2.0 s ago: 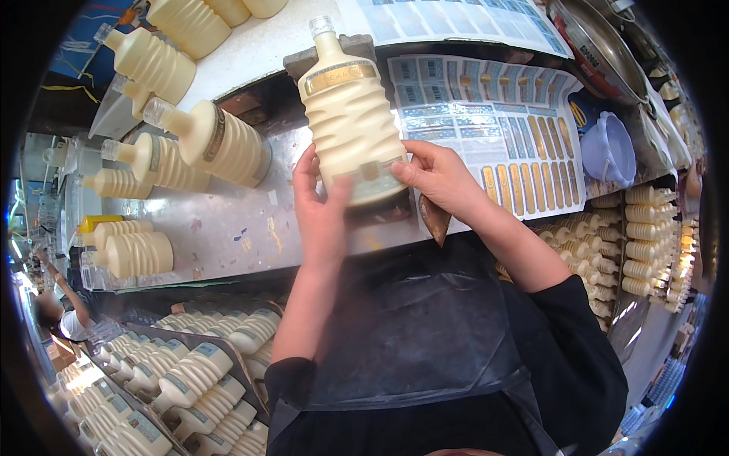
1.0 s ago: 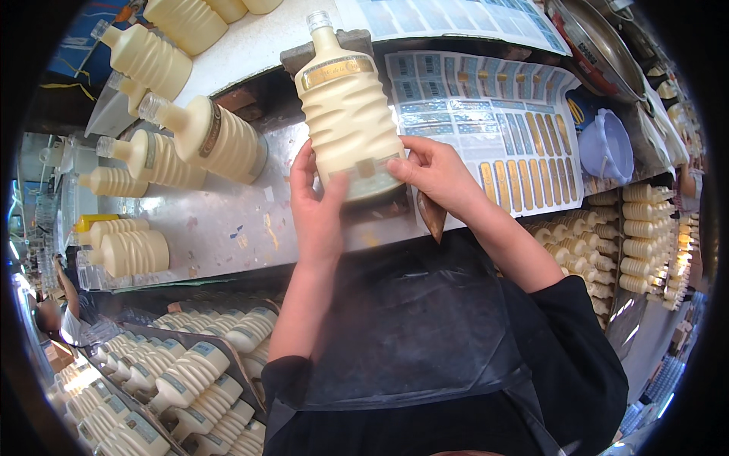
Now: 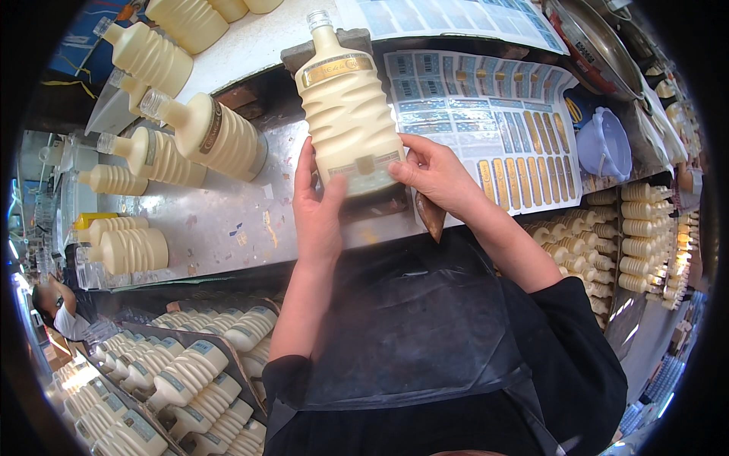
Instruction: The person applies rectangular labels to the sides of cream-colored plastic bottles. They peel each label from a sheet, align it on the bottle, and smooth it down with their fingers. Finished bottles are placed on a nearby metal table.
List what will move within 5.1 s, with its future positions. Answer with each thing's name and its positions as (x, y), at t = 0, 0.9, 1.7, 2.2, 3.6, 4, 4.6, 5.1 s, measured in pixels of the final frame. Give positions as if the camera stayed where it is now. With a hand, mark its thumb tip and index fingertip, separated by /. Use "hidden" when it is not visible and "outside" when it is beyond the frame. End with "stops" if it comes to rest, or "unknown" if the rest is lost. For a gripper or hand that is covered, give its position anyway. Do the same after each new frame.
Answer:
left hand: (343, 173)/(312, 138) (327, 171)/(313, 139) (336, 173)/(318, 143) (336, 174)/(318, 142) (356, 191)/(323, 153) (355, 193)/(323, 153) (324, 179)/(313, 155) (335, 175)/(323, 155)
right hand: (386, 167)/(385, 142) (394, 155)/(387, 140) (393, 161)/(386, 144) (391, 162)/(387, 141) (414, 165)/(389, 137) (411, 161)/(387, 137) (396, 153)/(386, 138) (393, 160)/(388, 141)

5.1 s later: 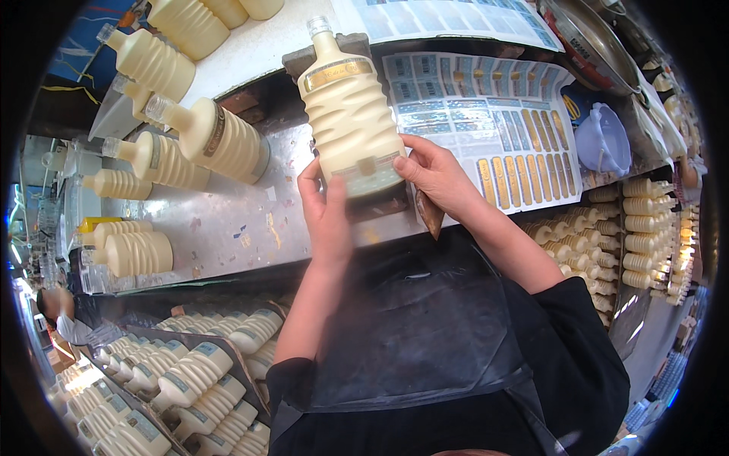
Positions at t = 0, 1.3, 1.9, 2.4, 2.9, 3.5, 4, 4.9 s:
brown flat scraper: (428, 211) (413, 149) (419, 139) (401, 155) (377, 175) (389, 169) (396, 185) (393, 185)
left hand: (336, 176)/(324, 157) (329, 168)/(315, 149) (351, 189)/(319, 156) (373, 186)/(331, 150) (381, 187)/(337, 148) (376, 192)/(330, 152) (343, 169)/(316, 153) (324, 168)/(317, 151)
right hand: (392, 161)/(388, 142) (419, 148)/(423, 126) (421, 149)/(427, 122) (385, 225)/(370, 220) (390, 176)/(377, 161) (393, 169)/(398, 148) (406, 165)/(411, 150) (402, 171)/(403, 151)

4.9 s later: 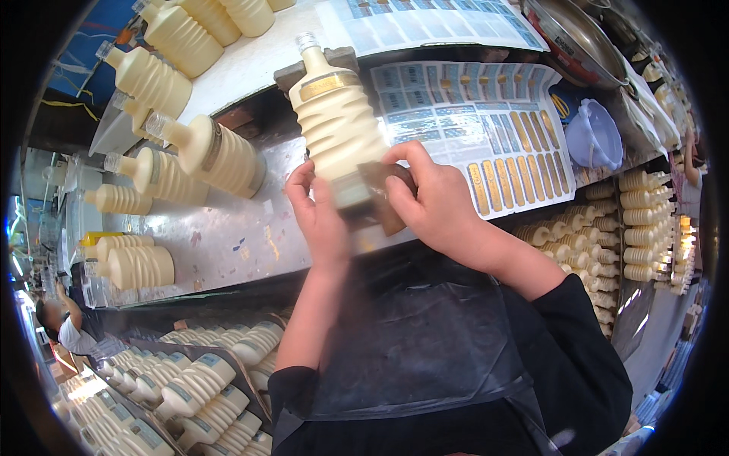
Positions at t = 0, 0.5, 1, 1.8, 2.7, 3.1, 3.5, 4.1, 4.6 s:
brown flat scraper: (384, 194) (363, 188) (404, 192) (481, 160) (475, 224) hidden hidden hidden (389, 116)
narrow blue-grey label: (418, 138) (418, 138) (418, 138) (418, 138) (418, 138) (421, 141) (430, 178) (453, 207) (316, 77)
left hand: (317, 180)/(311, 163) (310, 180)/(316, 159) (329, 186)/(313, 166) (359, 189)/(320, 150) (355, 191)/(340, 153) (352, 198)/(343, 157) (351, 192)/(319, 151) (364, 191)/(321, 153) (321, 141)/(287, 115)
right hand: (392, 179)/(392, 160) (370, 188)/(369, 175) (412, 177)/(413, 162) (492, 151)/(482, 135) (464, 186)/(460, 169) (451, 189)/(443, 157) (446, 220)/(444, 192) (462, 227)/(463, 225) (359, 86)/(344, 86)

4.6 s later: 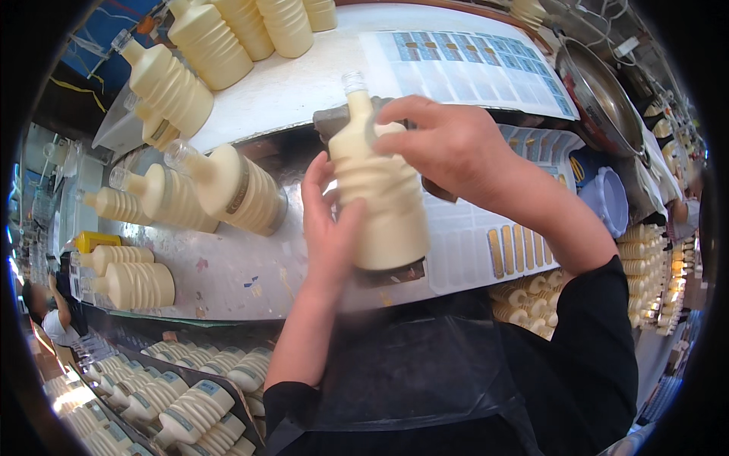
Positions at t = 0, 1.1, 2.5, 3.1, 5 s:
brown flat scraper: (439, 189) (419, 127) (435, 195) (455, 194) (428, 204)
narrow blue-grey label: (371, 135) (370, 149) (371, 148) (382, 146) (366, 154)
left hand: (360, 197)/(322, 157) (340, 149)/(337, 134) (341, 147)/(342, 139) (380, 179)/(352, 152) (338, 154)/(332, 141)
right hand: (413, 151)/(397, 148) (430, 137)/(406, 135) (395, 137)/(398, 132) (425, 132)/(409, 149) (388, 144)/(392, 138)

